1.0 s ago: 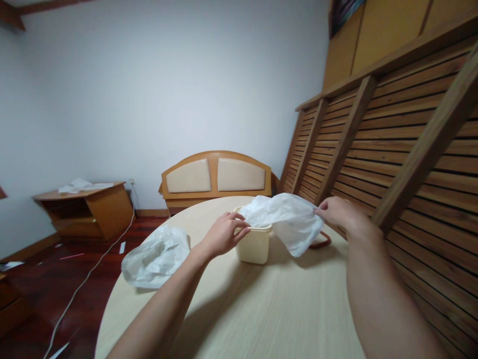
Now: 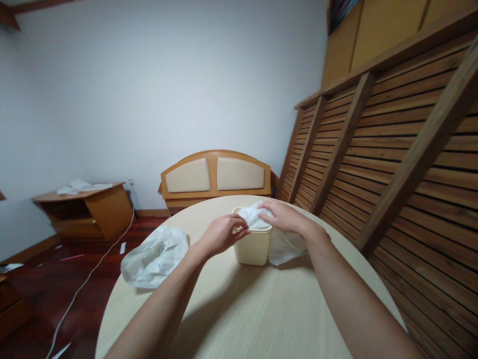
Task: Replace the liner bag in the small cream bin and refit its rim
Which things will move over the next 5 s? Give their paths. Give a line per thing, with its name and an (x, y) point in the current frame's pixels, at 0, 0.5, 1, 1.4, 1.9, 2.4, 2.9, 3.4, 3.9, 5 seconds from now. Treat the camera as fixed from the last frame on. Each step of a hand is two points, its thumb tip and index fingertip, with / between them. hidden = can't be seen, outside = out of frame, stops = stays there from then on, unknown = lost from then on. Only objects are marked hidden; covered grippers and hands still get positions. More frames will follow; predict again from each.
white plastic liner bag: (275, 233) (274, 233) (276, 242) (276, 242) (274, 246) (275, 248) (269, 249) (265, 240) (263, 240) (268, 204)
small cream bin: (252, 240) (250, 240) (246, 239) (245, 239) (237, 240) (236, 243) (235, 246) (234, 246) (234, 246) (248, 245)
left hand: (251, 231)/(249, 233) (247, 231)/(244, 231) (241, 230)/(237, 227) (245, 231)/(245, 219) (250, 224)/(257, 217) (251, 226)/(251, 227) (248, 222)/(245, 227) (245, 211)/(244, 212) (244, 211)/(238, 213) (250, 234)/(233, 196)
right hand: (259, 215)/(255, 210) (261, 212)/(257, 205) (261, 222)/(253, 214) (263, 229)/(259, 222) (256, 225)/(248, 215) (259, 222)/(251, 228) (251, 229)/(247, 224) (248, 214)/(246, 211) (244, 213)/(240, 205) (282, 177)/(283, 173)

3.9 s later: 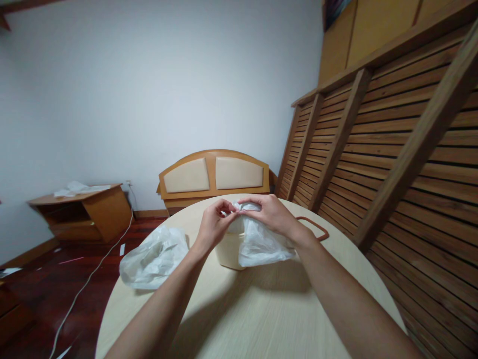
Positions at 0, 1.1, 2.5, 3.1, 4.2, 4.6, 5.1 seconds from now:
white plastic liner bag: (260, 239) (264, 203) (273, 238) (267, 251) (247, 245) (254, 248) (252, 270)
small cream bin: (230, 245) (245, 245) (232, 222) stops
left hand: (240, 211)/(235, 213) (246, 234)/(230, 195) (233, 216)/(227, 204) (248, 251)/(241, 225) (227, 257)/(217, 223) (224, 261)/(230, 226) (243, 264)/(243, 245)
right hand: (240, 212)/(236, 205) (278, 176)/(278, 172) (262, 205)/(259, 205) (254, 231)/(246, 219) (281, 238)/(266, 226) (293, 251)/(272, 226) (267, 279)/(253, 240)

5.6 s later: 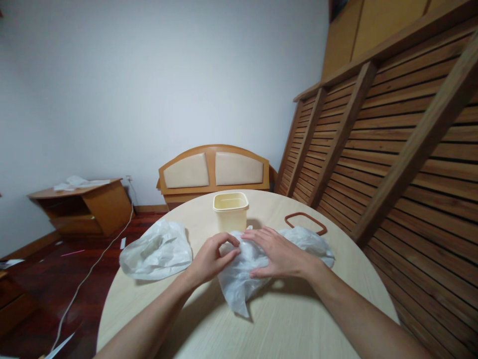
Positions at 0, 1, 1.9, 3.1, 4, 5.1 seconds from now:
white plastic liner bag: (250, 264) (250, 267) (247, 266) (246, 260) (248, 258) (241, 248)
left hand: (239, 251)/(239, 247) (239, 308)/(245, 239) (236, 299)/(239, 239) (228, 288)/(239, 241) (237, 276)/(238, 257) (245, 266)/(241, 251)
right hand: (251, 281)/(239, 239) (252, 286)/(241, 249) (258, 306)/(239, 243) (246, 280)/(235, 241) (259, 277)/(247, 247) (302, 231)/(287, 221)

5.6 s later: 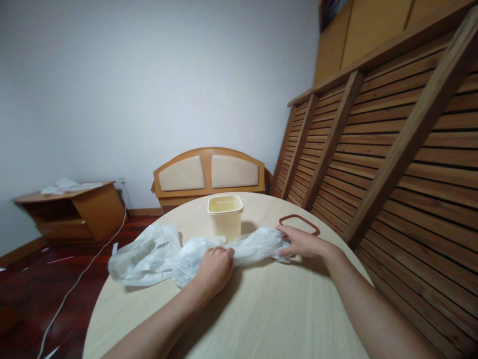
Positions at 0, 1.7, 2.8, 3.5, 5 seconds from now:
white plastic liner bag: (233, 250) (252, 265) (251, 265) (250, 267) (221, 258)
left hand: (227, 259)/(229, 262) (251, 292)/(253, 263) (251, 285)/(253, 260) (249, 278)/(250, 258) (244, 272)/(240, 268)
right hand: (279, 256)/(270, 235) (277, 249)/(295, 257) (292, 256)/(285, 242) (267, 263)/(264, 248) (280, 258)/(274, 258)

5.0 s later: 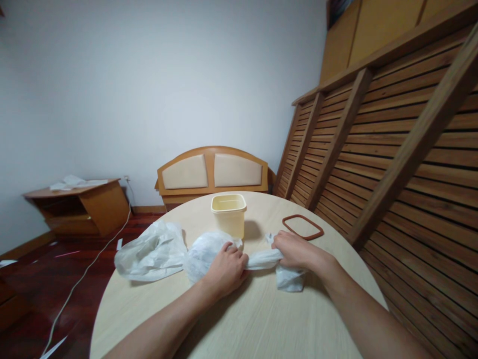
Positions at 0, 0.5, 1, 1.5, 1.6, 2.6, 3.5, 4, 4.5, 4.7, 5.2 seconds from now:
white plastic liner bag: (224, 255) (224, 254) (224, 256) (216, 257) (214, 257) (211, 251) (209, 260) (208, 260) (205, 260) (204, 258) (208, 265)
left hand: (247, 270)/(243, 266) (243, 272)/(241, 259) (238, 266)/(240, 257) (248, 273)/(250, 251) (245, 270)/(251, 251) (239, 247)/(237, 259) (248, 264)/(255, 263) (254, 256)/(253, 265) (256, 255)/(254, 265) (255, 254)/(252, 265) (243, 239)/(246, 240)
right hand: (284, 257)/(278, 257) (294, 252)/(284, 252) (251, 292)/(238, 243) (257, 265)/(245, 258) (257, 266)/(246, 258) (283, 247)/(283, 250) (270, 266)/(272, 259) (268, 274)/(257, 238) (258, 260)/(253, 256) (259, 258)/(257, 256) (264, 239)/(252, 232)

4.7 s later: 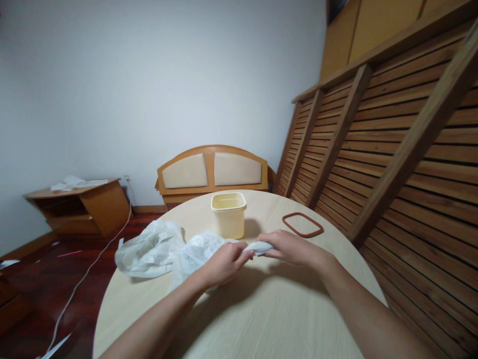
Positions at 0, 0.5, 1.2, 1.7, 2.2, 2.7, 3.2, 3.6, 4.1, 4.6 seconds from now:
white plastic liner bag: (203, 255) (208, 262) (213, 266) (211, 263) (208, 255) (210, 260) (212, 261) (216, 263) stops
left hand: (254, 250)/(251, 262) (242, 235)/(245, 237) (235, 238)/(239, 223) (233, 241)/(233, 230) (242, 266)/(246, 235) (242, 254)/(242, 229) (242, 246)/(239, 236) (234, 241)/(228, 240) (240, 238)/(233, 244) (232, 233)/(222, 234)
right hand: (258, 255)/(256, 253) (263, 235)/(252, 229) (244, 248)/(240, 246) (253, 252)/(243, 251) (246, 258)/(240, 258) (247, 248)/(237, 247) (246, 249)/(238, 238) (244, 255)/(240, 230) (244, 252)/(238, 237) (243, 249)/(239, 243)

